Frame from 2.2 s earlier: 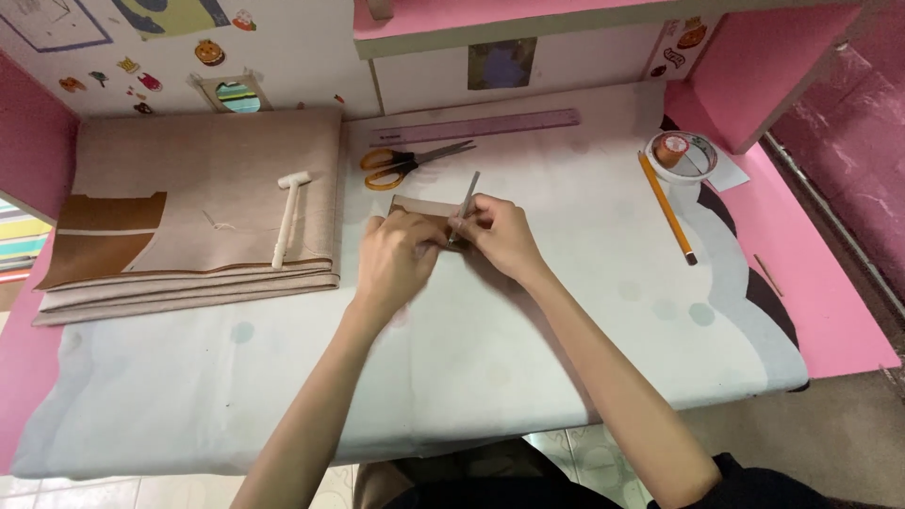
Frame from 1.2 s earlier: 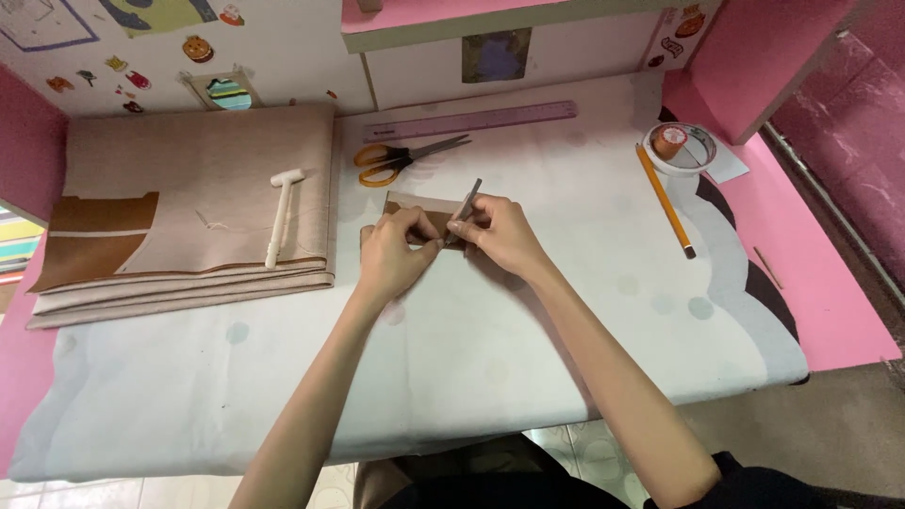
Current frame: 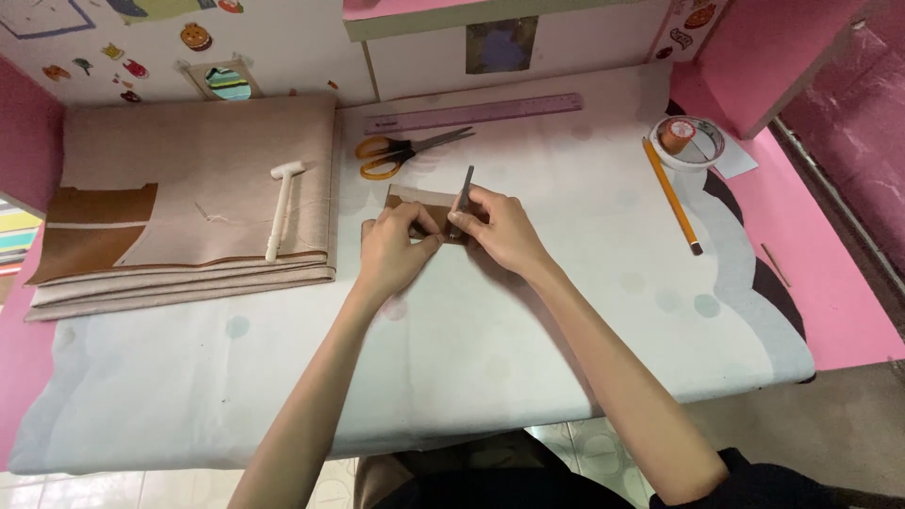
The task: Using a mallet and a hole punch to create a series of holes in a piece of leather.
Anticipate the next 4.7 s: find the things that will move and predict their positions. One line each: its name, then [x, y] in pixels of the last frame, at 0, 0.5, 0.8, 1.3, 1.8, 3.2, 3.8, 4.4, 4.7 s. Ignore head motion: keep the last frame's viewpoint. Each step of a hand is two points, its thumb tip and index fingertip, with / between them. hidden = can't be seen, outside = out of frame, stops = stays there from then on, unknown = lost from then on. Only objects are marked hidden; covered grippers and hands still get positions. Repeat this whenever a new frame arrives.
metal hole punch: [462, 199] [460, 202] [464, 199] [463, 200] [462, 200] [472, 189] [477, 180] [469, 199] [468, 199]
small brown leather piece: [433, 212] [433, 212] [433, 215] [432, 215] [429, 217] [424, 193] [414, 187] [430, 218] [434, 214]
left hand: [435, 243]/[435, 236] [436, 243]/[434, 235] [436, 244]/[434, 237] [437, 244]/[436, 237] [422, 228]/[409, 214] [426, 237]/[423, 224] [424, 233]/[421, 219] [396, 230]/[390, 242] [437, 231]/[430, 219]
right hand: [452, 216]/[451, 219] [449, 219]/[448, 218] [453, 213]/[452, 216] [450, 215]/[452, 219] [451, 214]/[452, 217] [454, 203]/[455, 205] [449, 191]/[450, 191] [455, 217]/[453, 219] [454, 219]/[453, 221]

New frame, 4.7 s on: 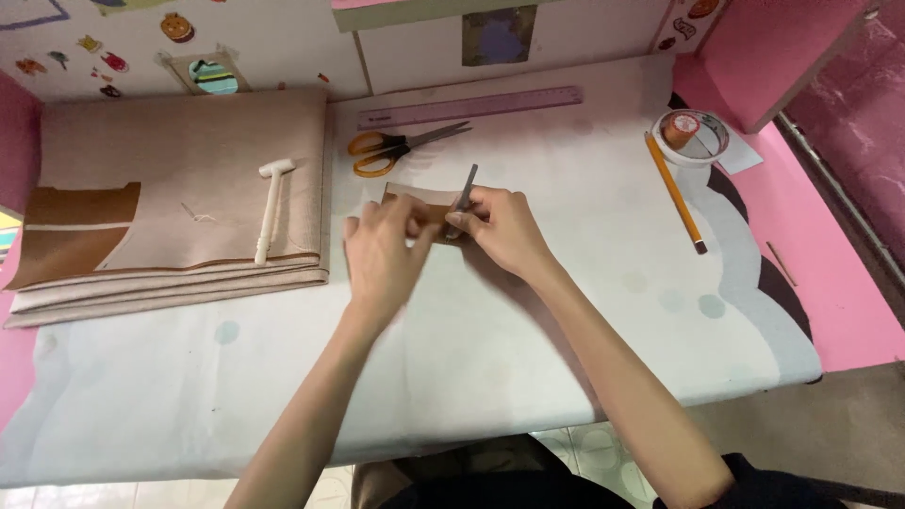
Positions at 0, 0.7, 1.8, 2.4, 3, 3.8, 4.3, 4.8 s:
small white mallet: [270, 206] [270, 206] [270, 206] [270, 206] [270, 206] [336, 180] [406, 228] [361, 207]
metal hole punch: [464, 198] [461, 196] [457, 199] [445, 205] [447, 203] [437, 211] stops
left hand: [432, 231]/[425, 219] [434, 237]/[432, 234] [427, 237]/[430, 232] [426, 237]/[430, 232] [314, 227]/[288, 194] [359, 237]/[363, 261] [399, 282]/[390, 307] [357, 295]/[367, 283]
right hand: [450, 218]/[448, 220] [449, 215]/[448, 217] [446, 213]/[445, 216] [436, 219]/[441, 222] [441, 222]/[440, 223] [429, 226]/[439, 236] [433, 231]/[437, 234] [440, 234]/[436, 242]

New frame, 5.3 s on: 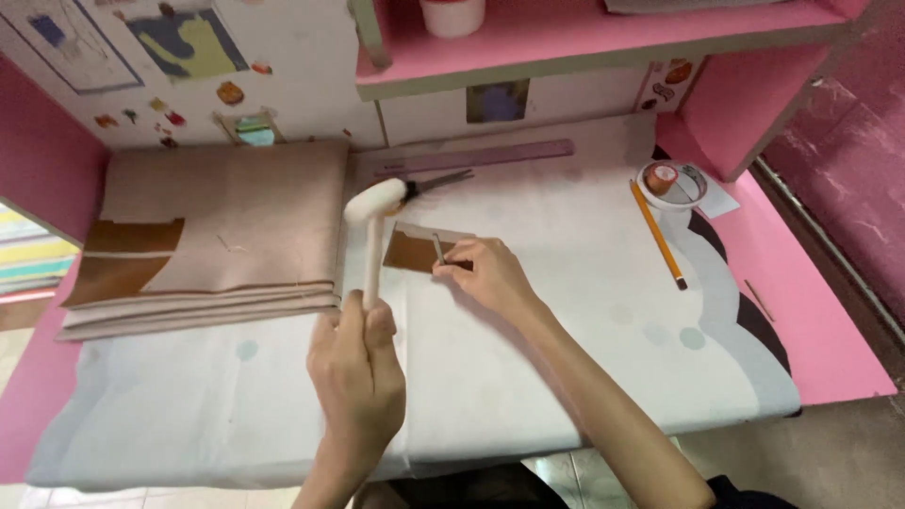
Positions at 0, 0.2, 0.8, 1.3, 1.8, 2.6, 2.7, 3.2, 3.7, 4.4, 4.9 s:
small white mallet: [373, 240] [397, 245] [379, 238] [397, 252] [402, 261] [408, 260] [342, 236] [300, 242] [291, 256] stops
metal hole punch: [438, 252] [440, 252] [438, 253] [438, 254] [439, 251] [437, 252] [438, 247] [451, 231] [465, 217] [455, 246] [470, 245]
left hand: [372, 315]/[386, 331] [392, 306]/[390, 329] [380, 306]/[376, 318] [390, 310]/[396, 339] [400, 312]/[398, 345] [395, 312]/[389, 345] [350, 308]/[357, 332] [295, 264]/[272, 265] [376, 245]/[371, 235] [437, 280]/[437, 262] [436, 281]/[437, 265]
right hand: [435, 270]/[435, 274] [435, 272]/[433, 272] [434, 271]/[435, 273] [436, 275]/[434, 273] [435, 273]/[433, 270] [436, 274]/[433, 268] [436, 269]/[433, 266] [443, 249]/[444, 255] [452, 222]/[452, 240] [436, 271]/[448, 265] [445, 267]/[453, 264]

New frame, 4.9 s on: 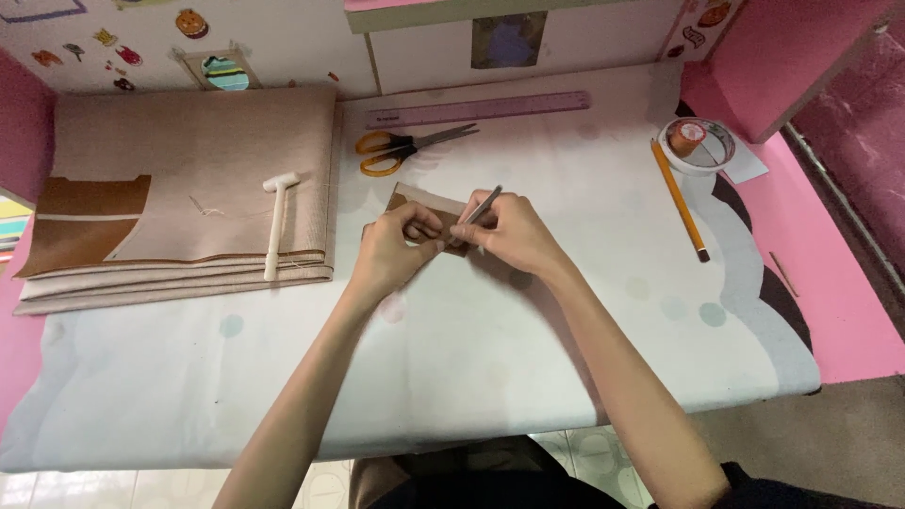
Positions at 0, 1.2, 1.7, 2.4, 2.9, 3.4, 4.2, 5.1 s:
small white mallet: [276, 221] [276, 221] [276, 221] [276, 221] [276, 221] [280, 221] [376, 211] [420, 224]
metal hole punch: [478, 211] [463, 207] [462, 206] [451, 211] [451, 212] [445, 212] stops
left hand: [439, 250]/[440, 232] [435, 249]/[441, 232] [435, 248]/[442, 232] [434, 250]/[441, 235] [437, 250]/[441, 235] [299, 236]/[264, 245] [404, 282]/[406, 264] [413, 289]/[407, 300]
right hand: [451, 235]/[459, 231] [452, 222]/[457, 229] [449, 223]/[456, 229] [442, 228]/[446, 230] [442, 232]/[445, 237] [437, 232]/[445, 244] [436, 235]/[445, 245] [439, 232]/[457, 253]

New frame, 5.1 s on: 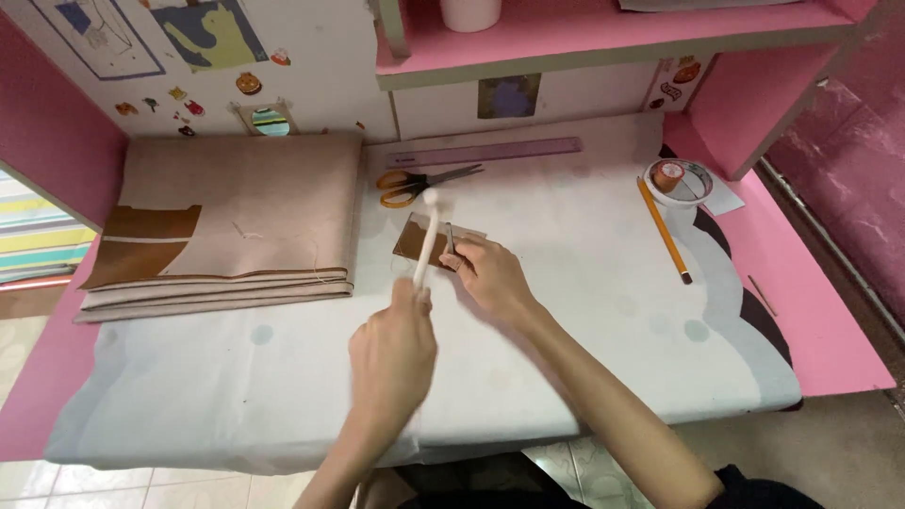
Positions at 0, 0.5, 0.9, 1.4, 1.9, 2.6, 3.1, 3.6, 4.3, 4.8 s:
small white mallet: [427, 243] [414, 232] [399, 227] [409, 241] [417, 253] [393, 241] [393, 242] [389, 235] [416, 252] [389, 240]
left hand: [420, 300]/[415, 310] [400, 292]/[404, 292] [388, 312]/[397, 306] [398, 292]/[389, 313] [407, 305]/[400, 323] [386, 302]/[400, 319] [390, 319]/[406, 317] [376, 315]/[392, 320] [401, 301]/[402, 324] [385, 307]/[403, 336]
right hand: [445, 255]/[460, 274] [444, 257]/[453, 270] [447, 263]/[448, 274] [442, 264]/[444, 273] [443, 267]/[447, 275] [442, 266]/[439, 267] stops

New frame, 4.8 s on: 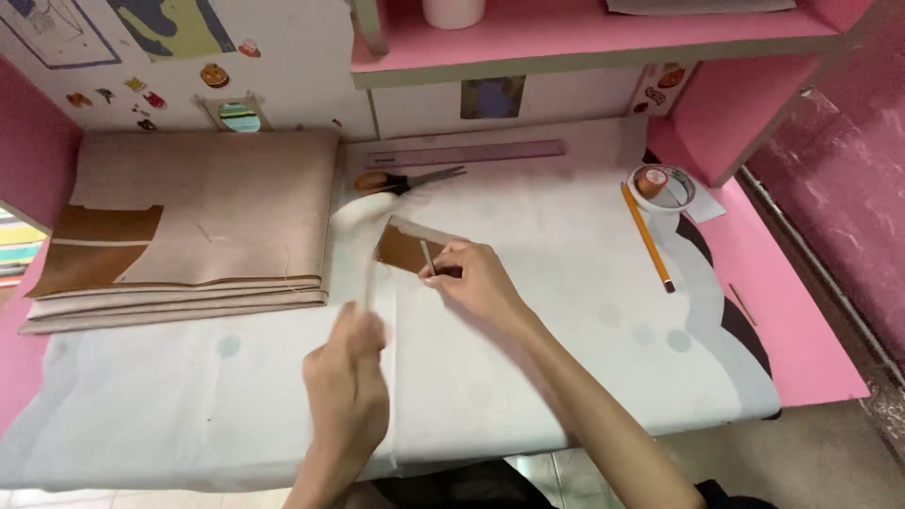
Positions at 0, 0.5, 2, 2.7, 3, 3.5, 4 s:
small white mallet: [363, 252] [363, 249] [282, 228] stops
metal hole punch: [427, 259] [431, 250] [460, 223] [460, 244] [468, 242] [468, 239] [461, 235]
left hand: [358, 324]/[378, 354] [347, 317]/[371, 343] [403, 238]/[415, 231] [431, 274]/[433, 266] stops
right hand: [426, 279]/[420, 277] [418, 273]/[418, 275] [440, 233]/[440, 241] [438, 264]/[443, 260] [441, 261]/[443, 258] [447, 254]/[449, 258] [445, 251]/[448, 258]

